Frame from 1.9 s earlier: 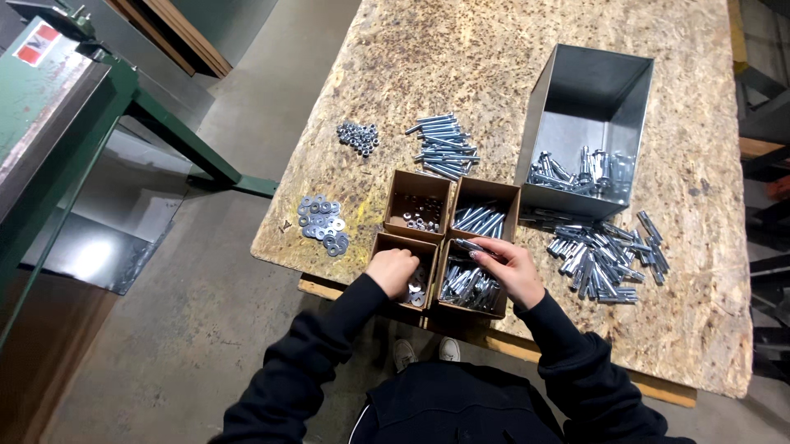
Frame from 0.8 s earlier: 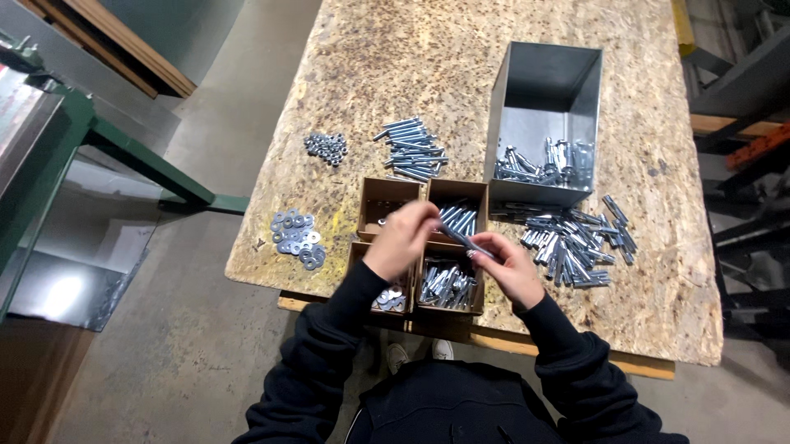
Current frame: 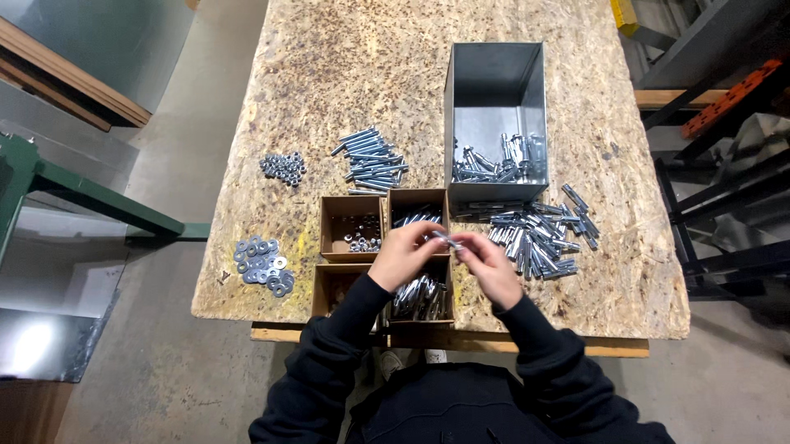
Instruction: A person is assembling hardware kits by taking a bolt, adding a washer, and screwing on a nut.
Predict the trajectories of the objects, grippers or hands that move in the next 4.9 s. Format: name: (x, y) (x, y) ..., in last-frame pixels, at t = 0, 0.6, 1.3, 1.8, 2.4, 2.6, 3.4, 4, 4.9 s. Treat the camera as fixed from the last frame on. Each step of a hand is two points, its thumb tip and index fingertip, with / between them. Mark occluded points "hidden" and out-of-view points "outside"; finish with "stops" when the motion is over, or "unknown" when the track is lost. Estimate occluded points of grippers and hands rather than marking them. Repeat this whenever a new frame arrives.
steel bolt: (447, 241) (430, 199) hidden hidden hidden hidden hidden hidden hidden
steel bolt: hidden hidden hidden hidden (480, 159) (498, 151) (471, 212) (386, 274) (397, 266)
left hand: (445, 243)/(444, 232) (437, 190)/(430, 185) (419, 209)/(410, 211) (375, 210)/(376, 214) (387, 219)/(388, 223) (395, 221)/(396, 224) (374, 257)/(378, 252) (369, 272)/(373, 260) (379, 259)/(380, 256)
right hand: (460, 250)/(452, 238) (503, 227)/(504, 211) (539, 192)/(538, 183) (483, 167)/(485, 161) (488, 165)/(490, 170) (504, 156)/(506, 156) (478, 221)/(475, 211) (395, 277)/(383, 268) (404, 271)/(393, 262)

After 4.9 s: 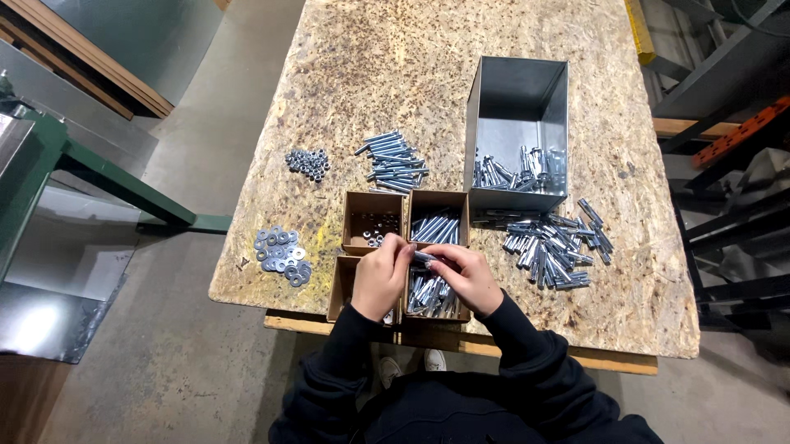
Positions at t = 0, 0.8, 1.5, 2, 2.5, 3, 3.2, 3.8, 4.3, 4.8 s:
steel bolt: (425, 258) (386, 244) (408, 216) (402, 214) (403, 214) (415, 207) (427, 205) (432, 217) (400, 231) (439, 252)
left hand: (408, 250)/(409, 247) (370, 227)/(369, 242) (389, 201)/(391, 206) (389, 183)/(385, 230) (394, 190)/(381, 208) (390, 200)/(376, 216) (397, 232)/(382, 230) (380, 213)/(382, 214) (382, 228)/(380, 214) (374, 293)/(375, 286)
right hand: (430, 263)/(421, 254) (393, 248)/(385, 237) (409, 225)/(405, 213) (402, 223)/(400, 209) (401, 222)/(398, 210) (416, 217)/(413, 204) (428, 215)/(427, 201) (435, 224)/(431, 210) (406, 238)/(401, 225) (445, 259)/(440, 245)

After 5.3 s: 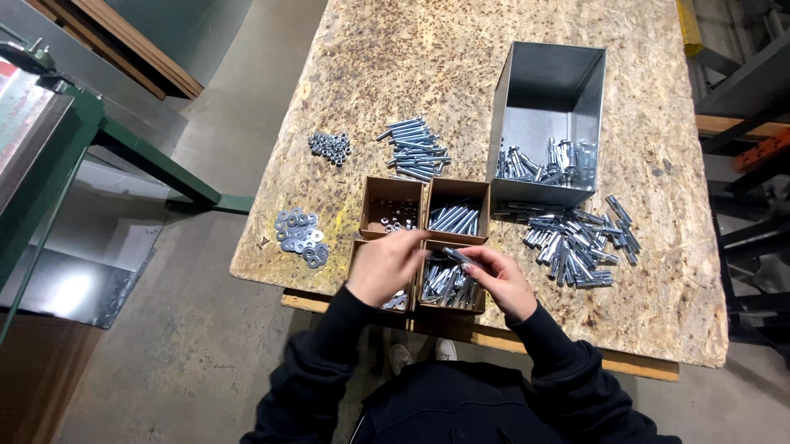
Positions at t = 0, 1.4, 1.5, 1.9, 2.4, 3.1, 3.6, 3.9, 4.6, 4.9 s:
steel bolt: (459, 258) (491, 247) (489, 244) (459, 184) hidden hidden hidden hidden hidden hidden
steel bolt: hidden hidden hidden hidden hidden hidden hidden hidden (565, 130) (551, 139)
left hand: (419, 250)/(423, 238) (485, 254)/(485, 238) (484, 244)/(486, 235) (455, 173)/(455, 169) (453, 205)/(458, 201) (453, 167)/(454, 165) (497, 142)/(496, 144) (509, 146)/(506, 152) (510, 155)/(509, 157) (509, 154)/(506, 126)
right hand: (466, 265)/(459, 248) (499, 257)/(492, 239) (492, 253)/(487, 234) (515, 236)/(518, 215) (542, 244)/(542, 228) (556, 150)/(557, 137) (534, 158)/(530, 150) (527, 165)/(528, 158) (560, 132)/(569, 125) (547, 140)/(557, 130)

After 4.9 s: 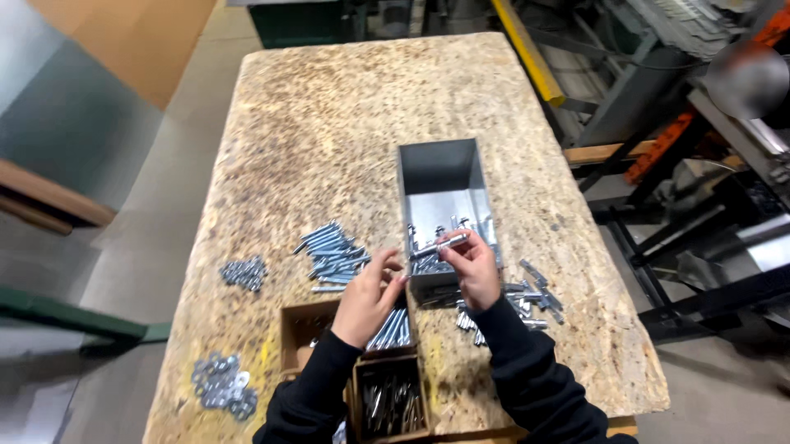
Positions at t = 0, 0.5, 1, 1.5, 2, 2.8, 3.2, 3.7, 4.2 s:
steel bolt: (442, 245) (372, 345) (360, 367) (347, 390) (322, 352) (327, 327) (324, 326) (333, 319) (337, 323)
left hand: (402, 278)/(394, 249) (346, 341)/(351, 334) (341, 368)/(338, 353) (327, 376)/(330, 383) (300, 339)/(296, 364) (309, 332)/(313, 318) (301, 303)/(315, 353) (315, 308)/(315, 333) (323, 324)/(320, 312)
right hand: (438, 248)/(445, 236) (377, 351)/(374, 332) (368, 372)/(359, 361) (352, 395)/(341, 386) (320, 358)/(312, 346) (327, 337)/(322, 322) (327, 334)/(320, 319) (332, 328)/(326, 314) (334, 333)/(329, 318)

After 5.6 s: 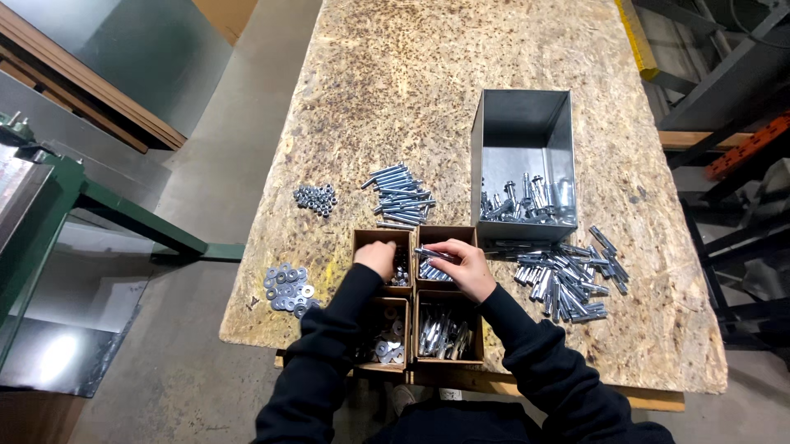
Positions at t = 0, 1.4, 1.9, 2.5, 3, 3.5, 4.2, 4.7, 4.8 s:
steel bolt: (434, 254) (463, 331) (496, 308) (496, 300) (472, 269) hidden hidden hidden hidden
metal anchor sleeve: (438, 255) (458, 330) (440, 283) hidden hidden hidden hidden hidden hidden
left hand: (388, 263)/(389, 255) (439, 333)/(440, 316) (426, 282)/(432, 276) (479, 297)/(473, 294) (470, 272)/(471, 265) (461, 256)/(454, 251) (428, 259)/(422, 262) (423, 267)/(418, 272) (420, 271)/(416, 278)
right hand: (427, 263)/(424, 247) (468, 339)/(461, 322) (501, 323)/(495, 306) (504, 310)/(498, 295) (488, 289)/(488, 264) (548, 273)/(551, 254) (537, 195)/(535, 188) (515, 191)/(515, 193) (514, 192)/(515, 192)

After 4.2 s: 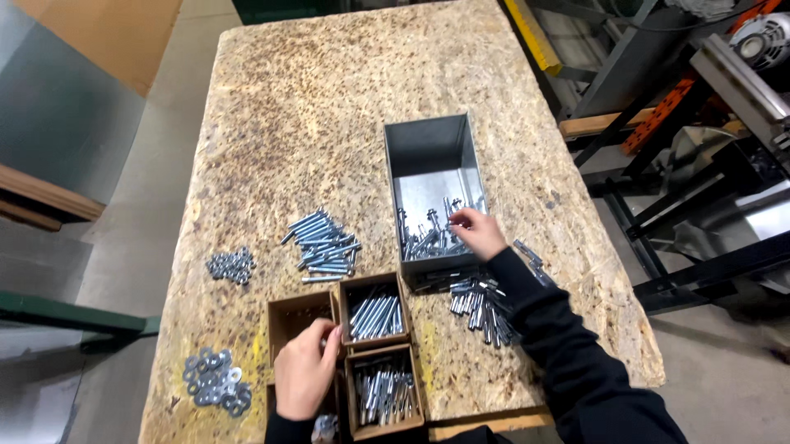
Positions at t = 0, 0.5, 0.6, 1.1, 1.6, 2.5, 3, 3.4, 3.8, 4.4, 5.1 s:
steel bolt: hidden hidden hidden (441, 197) (441, 246) (339, 404) (322, 402) (330, 393) (322, 387) (331, 374) (355, 352)
left hand: (339, 329)/(336, 332) (344, 331)/(342, 337) (343, 334)/(341, 342) (350, 329)/(349, 334) (343, 346)/(344, 346) (322, 389)/(323, 402) (285, 397)/(306, 405) (307, 395)/(311, 383) (286, 372)/(308, 395) (313, 379)/(314, 366) (305, 328)/(301, 322)
right hand: (451, 226)/(449, 218) (436, 218)/(439, 219) (436, 219)/(439, 218) (434, 197)/(442, 199) (438, 256)/(436, 254) (340, 410)/(331, 399) (328, 409)/(317, 397) (335, 396)/(323, 384) (331, 392)/(318, 381) (341, 378)/(328, 367) (361, 361)/(350, 347)

